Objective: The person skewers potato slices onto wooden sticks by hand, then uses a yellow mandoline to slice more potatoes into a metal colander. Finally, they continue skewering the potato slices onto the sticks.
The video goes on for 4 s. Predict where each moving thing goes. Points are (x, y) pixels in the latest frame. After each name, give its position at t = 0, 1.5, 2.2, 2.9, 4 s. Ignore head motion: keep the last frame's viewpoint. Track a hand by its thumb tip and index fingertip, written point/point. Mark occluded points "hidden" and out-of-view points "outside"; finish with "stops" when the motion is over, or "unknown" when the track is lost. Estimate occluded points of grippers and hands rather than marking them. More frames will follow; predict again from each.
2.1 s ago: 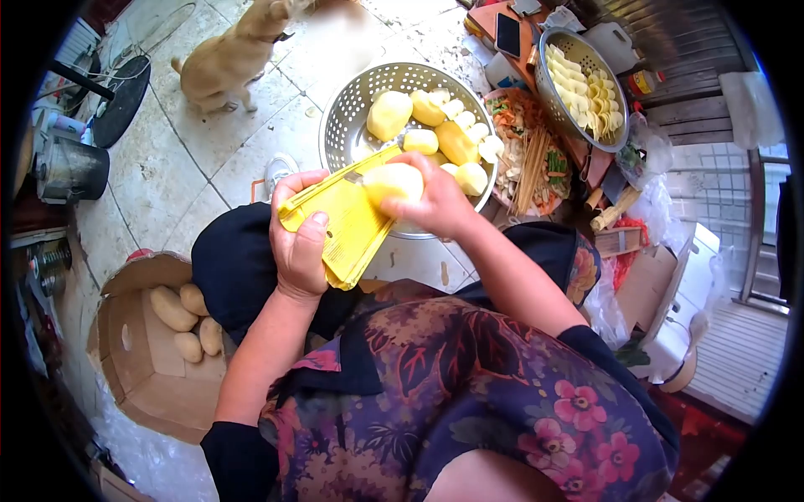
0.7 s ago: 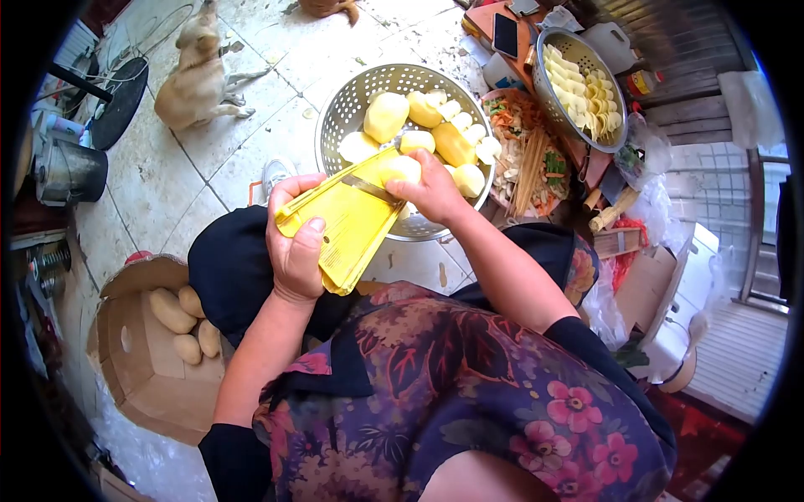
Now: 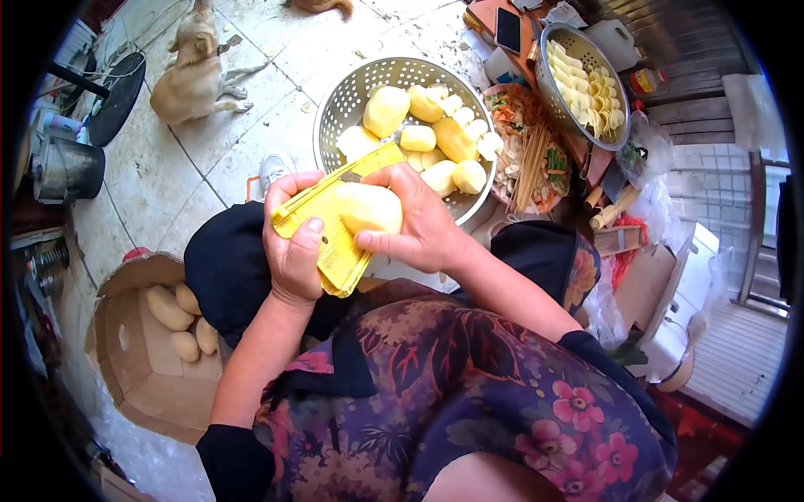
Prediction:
peeled potato: (369, 208) (401, 170) (398, 173) (378, 185) (397, 167)
right hand: (365, 227)/(379, 176) (403, 167)/(402, 163) (397, 173)/(404, 160) (380, 200)/(388, 173) (395, 169)/(401, 159)

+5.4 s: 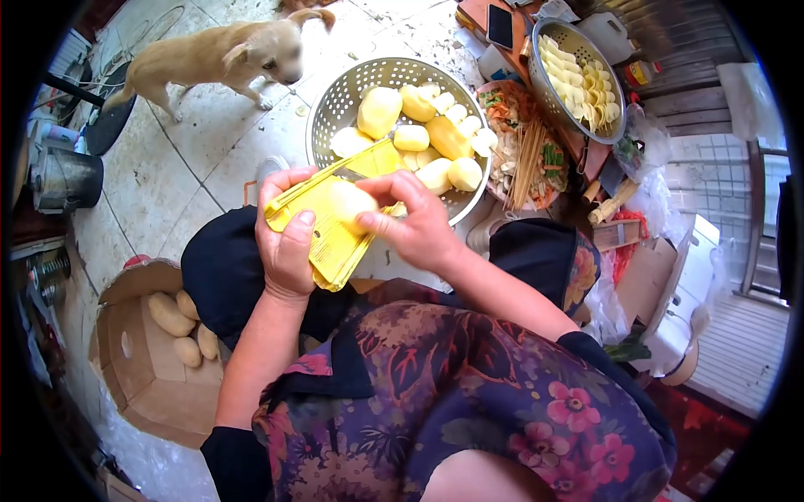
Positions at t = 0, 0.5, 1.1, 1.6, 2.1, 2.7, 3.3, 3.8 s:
peeled potato: (354, 203) (359, 191) (355, 196) (354, 192) (356, 187) (381, 170) (373, 177) (381, 176)
right hand: (360, 220)/(365, 191) (368, 197)/(372, 181) (364, 208)/(370, 188) (363, 204)/(370, 187) (368, 195)/(372, 182) (384, 174)/(388, 169) (374, 179)/(380, 176) (377, 165)/(380, 170)

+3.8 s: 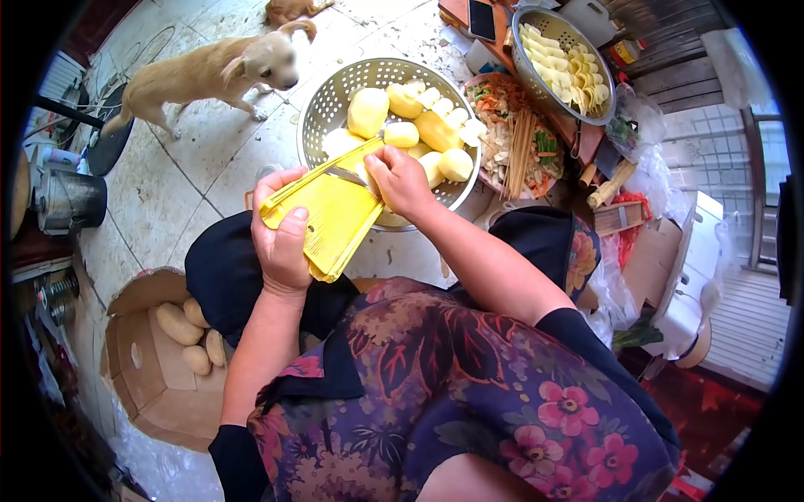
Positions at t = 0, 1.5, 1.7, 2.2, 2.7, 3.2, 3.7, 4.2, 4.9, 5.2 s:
yellow mandoline slicer: (328, 208) (323, 206) (321, 210) (325, 208) (331, 211) (333, 208) (340, 207) (354, 209) (330, 181) (442, 201)
peeled potato: (371, 172) (361, 161) (346, 187) hidden hidden hidden hidden hidden hidden hidden
left hand: (297, 211)/(299, 172) (296, 210)/(295, 172) (300, 211)/(298, 172) (301, 211)/(298, 172) (293, 201)/(298, 171) (299, 201)/(307, 177) (304, 201)/(308, 176) (303, 218)/(317, 185) (217, 261)/(234, 193) (440, 306)/(439, 253)
right hand: (366, 162)/(370, 166) (361, 141)/(358, 135) (346, 157)/(343, 150) (360, 144)/(357, 143) (337, 207)/(339, 189) (329, 234)/(332, 224) (327, 109)/(346, 89) (423, 234)/(418, 226) (409, 270)/(403, 255) (443, 235)/(407, 237)

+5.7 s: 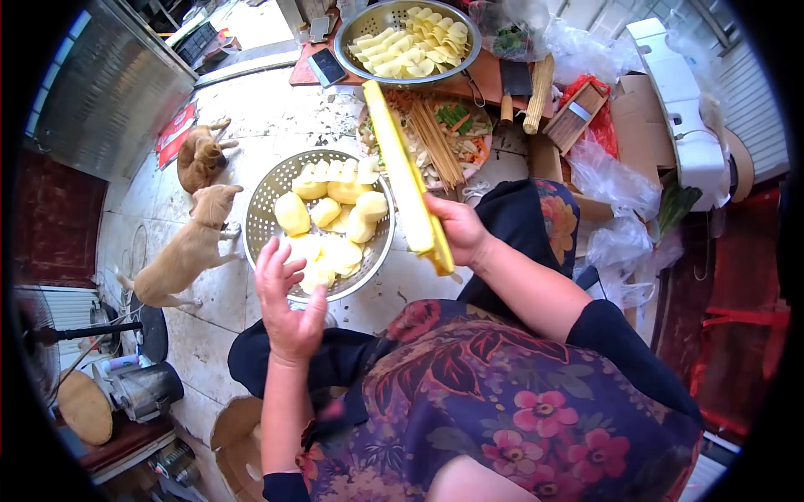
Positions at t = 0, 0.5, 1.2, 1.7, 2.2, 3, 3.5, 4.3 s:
yellow mandoline slicer: (404, 176) (446, 192) (393, 151) stops
bunch of wooden skewers: hidden hidden hidden hidden (428, 132) (436, 136) (384, 168) (312, 215)
left hand: (318, 288)/(283, 247) (262, 239)/(250, 216) (313, 274)/(296, 256) (311, 272)/(298, 256) (311, 271)/(299, 255) (309, 273)/(298, 255) (302, 279)/(296, 258) (306, 277)/(298, 269)
right hand: (427, 191)/(395, 200) (460, 209)/(456, 211) (409, 161)/(415, 159) (444, 147)/(453, 142) (429, 157)/(447, 148) (442, 150)/(452, 147) (399, 182)/(405, 188) (340, 231)/(348, 239)

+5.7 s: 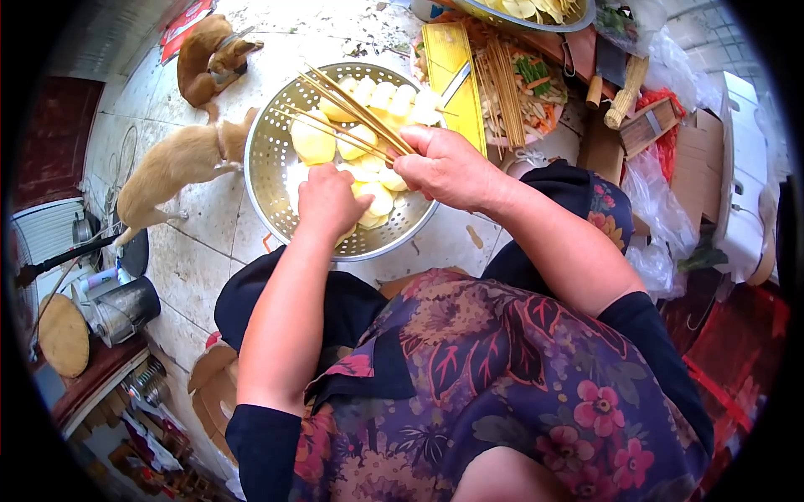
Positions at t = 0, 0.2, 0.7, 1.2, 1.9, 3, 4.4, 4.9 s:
bunch of wooden skewers: (364, 119) (360, 125) (361, 124) (354, 124) (348, 144) (349, 162) (351, 156) (356, 154)
thin potato slice: hidden hidden hidden hidden (304, 215) (253, 174) (315, 176) (310, 176)
left hand: (365, 200)/(347, 187) (376, 209)/(360, 188) (371, 210)/(368, 195) (339, 190)/(328, 173) (308, 227)/(295, 201) (238, 172)/(237, 159) (289, 163)/(297, 160) (287, 163)/(295, 158)
right hand: (398, 163)/(394, 167) (398, 165)/(396, 171) (398, 167)/(399, 168) (395, 167)/(392, 168) (385, 179)/(390, 178) (368, 210)/(368, 204) (361, 200)/(363, 192) (358, 199)/(362, 195)

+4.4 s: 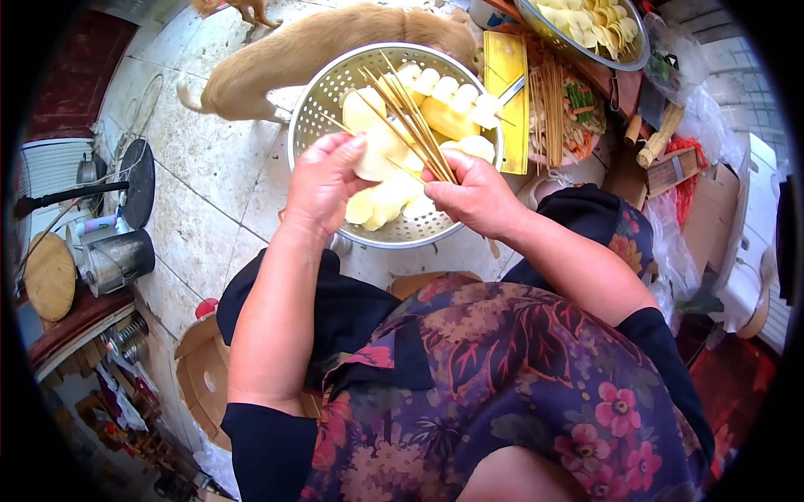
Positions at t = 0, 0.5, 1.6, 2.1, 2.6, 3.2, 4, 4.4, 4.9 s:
bunch of wooden skewers: (421, 141) (427, 140) (435, 138) (430, 149) (434, 146) (434, 144) (431, 140) (438, 133) (442, 140)
thin potato slice: (377, 153) (371, 152) (422, 170) (421, 194) (425, 192) (425, 193) (422, 186) (428, 172) (430, 177)
thin potato slice: hidden hidden hidden (294, 137) (279, 128) (303, 129) (387, 160) (398, 139) (397, 152)
left hand: (353, 133)/(359, 132) (352, 133)/(357, 130) (355, 207)/(346, 192) (278, 131)/(283, 119) (263, 118)/(267, 108) (284, 118)/(292, 112) (375, 139)/(376, 147) (352, 203)/(344, 176) (347, 196)/(349, 182)
right hand: (423, 187)/(425, 180) (421, 186)/(423, 183) (427, 184)/(433, 190) (430, 200)/(433, 204) (434, 199)/(437, 201) (435, 200)/(438, 200) (428, 192)/(434, 195) (435, 182)/(441, 188) (437, 188)/(443, 194)

